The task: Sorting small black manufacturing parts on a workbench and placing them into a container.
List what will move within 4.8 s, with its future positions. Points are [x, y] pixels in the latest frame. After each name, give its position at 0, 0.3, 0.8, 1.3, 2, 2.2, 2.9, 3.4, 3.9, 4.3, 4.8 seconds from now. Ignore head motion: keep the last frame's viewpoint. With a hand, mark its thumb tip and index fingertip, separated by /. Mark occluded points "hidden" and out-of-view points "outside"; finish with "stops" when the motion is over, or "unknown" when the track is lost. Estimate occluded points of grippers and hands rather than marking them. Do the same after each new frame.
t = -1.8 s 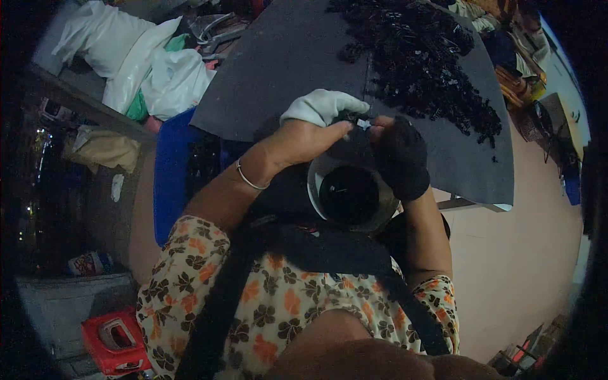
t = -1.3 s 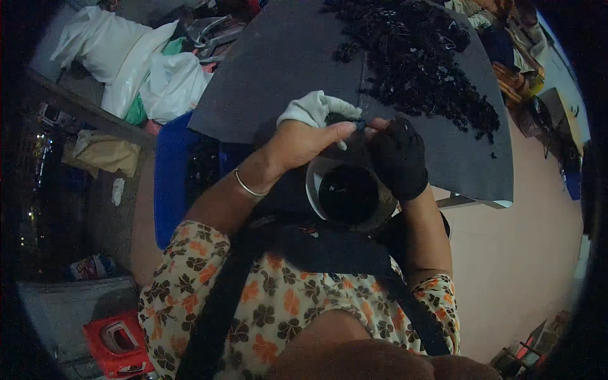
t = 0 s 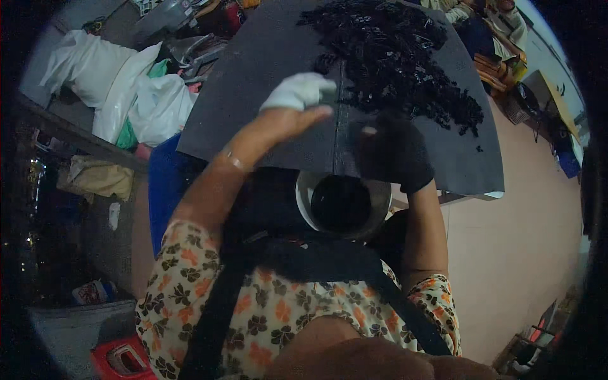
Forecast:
black plastic clip: hidden hidden [322, 95] [337, 135] [327, 138] [327, 144] hidden hidden hidden hidden hidden
black plastic clip: hidden hidden [300, 89] [300, 89] [300, 89] [300, 89] [304, 84] [325, 132] [324, 136] [337, 132] [340, 126]
left hand: [326, 112]/[328, 87] [330, 69]/[325, 63] [311, 104]/[315, 94] [325, 138]/[334, 123] [331, 147]/[335, 128] [325, 147]/[329, 134] [305, 94]/[299, 81] [325, 139]/[334, 123] [331, 142]/[333, 124] [330, 147]/[337, 124] [334, 158]/[340, 131]
right hand: [363, 139]/[369, 128] [375, 122]/[377, 109] [375, 127]/[376, 122] [347, 151]/[356, 142] [348, 156]/[346, 143] [337, 154]/[343, 138] [360, 130]/[367, 117] [349, 147]/[344, 138] [350, 151]/[346, 140] [343, 138]/[348, 138] [339, 141]/[343, 145]

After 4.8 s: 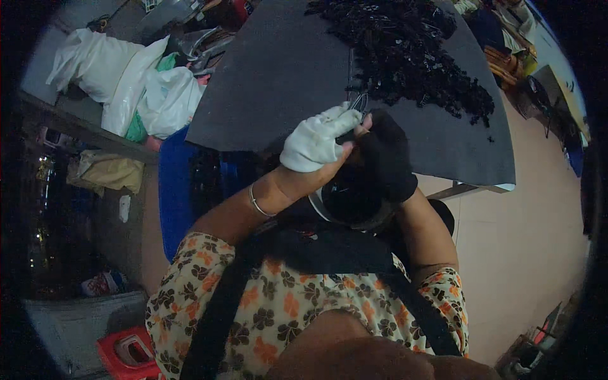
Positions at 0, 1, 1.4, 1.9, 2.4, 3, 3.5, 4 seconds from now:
bunch of small black plastic parts: [391, 50] [391, 50] [408, 61] [326, 63] [334, 72] stops
black plastic clip: hidden hidden hidden hidden [327, 106] [331, 115] [331, 127] [312, 141]
left hand: [350, 144]/[356, 116] [315, 117]/[307, 99] [325, 139]/[305, 135] [325, 119]/[307, 105] [317, 110]/[315, 84] [320, 129]/[317, 130] [322, 133]/[325, 125] [312, 149]/[315, 128]
right hand: [356, 127]/[359, 131] [432, 68]/[438, 56] [411, 27]/[415, 22] [320, 66]/[322, 57] [372, 106]/[370, 95] [381, 117]/[380, 111] [351, 139]/[345, 126] [339, 157]/[331, 150]

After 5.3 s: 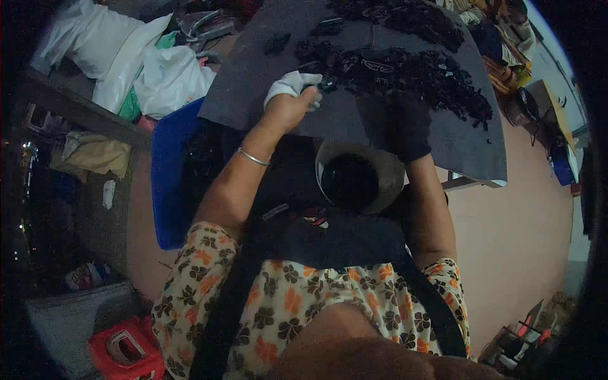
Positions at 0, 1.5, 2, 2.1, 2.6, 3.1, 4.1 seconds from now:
black plastic clip: hidden hidden [323, 89] [330, 97] [347, 124] [345, 132] hidden
left hand: [311, 90]/[316, 79] [317, 97]/[316, 72] [306, 91]/[312, 82] [317, 101]/[322, 90] [345, 131]/[348, 113] [341, 140]/[341, 123] [332, 68]/[325, 61]
right hand: [380, 104]/[381, 90] [373, 145]/[376, 132] [387, 123]/[394, 104] [385, 124]/[389, 109] [367, 137]/[366, 130] [365, 155]/[360, 142] [399, 130]/[403, 114]

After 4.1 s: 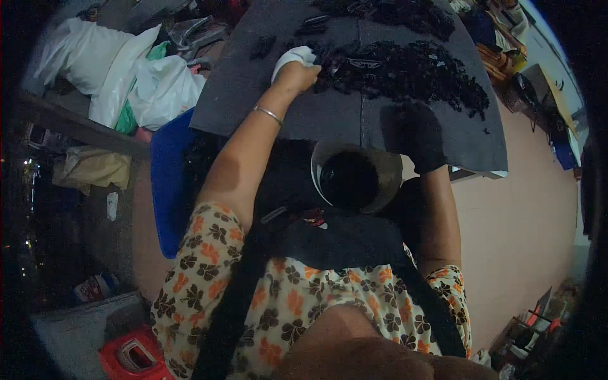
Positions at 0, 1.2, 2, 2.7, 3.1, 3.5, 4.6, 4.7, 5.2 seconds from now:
black plastic clip: hidden [349, 129] [335, 127] [349, 127] [339, 131] hidden hidden hidden hidden
black plastic clip: hidden hidden hidden hidden hidden hidden [346, 109] [346, 111] [345, 123]
left hand: [317, 65]/[310, 58] [359, 138]/[362, 120] [337, 137]/[340, 115] [342, 137]/[346, 117] [333, 138]/[338, 125] [344, 94]/[352, 72] [343, 117]/[346, 99] [344, 118]/[346, 101] [341, 128]/[342, 116]
right hand: [391, 122]/[395, 105] [376, 112]/[377, 102] [362, 140]/[356, 135] [357, 130]/[357, 125] [354, 130]/[359, 121] [378, 132]/[381, 122] [370, 124]/[365, 117] [369, 127]/[364, 118] [356, 133]/[359, 118]

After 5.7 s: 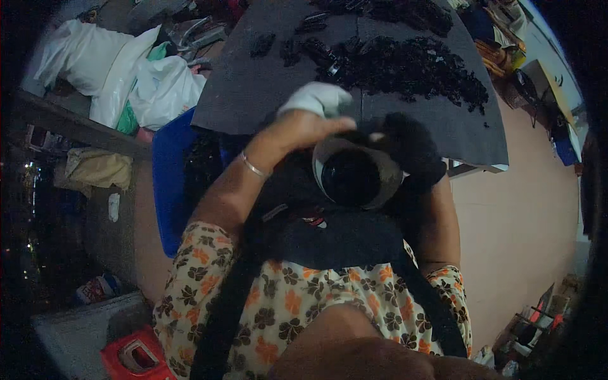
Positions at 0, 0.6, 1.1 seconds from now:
black plastic clip: hidden [316, 71] [343, 114]
left hand: [348, 117]/[346, 99] [315, 73]/[319, 60] [340, 119]/[343, 101]
right hand: [375, 139]/[380, 131] [392, 109]/[395, 100] [360, 119]/[362, 107]

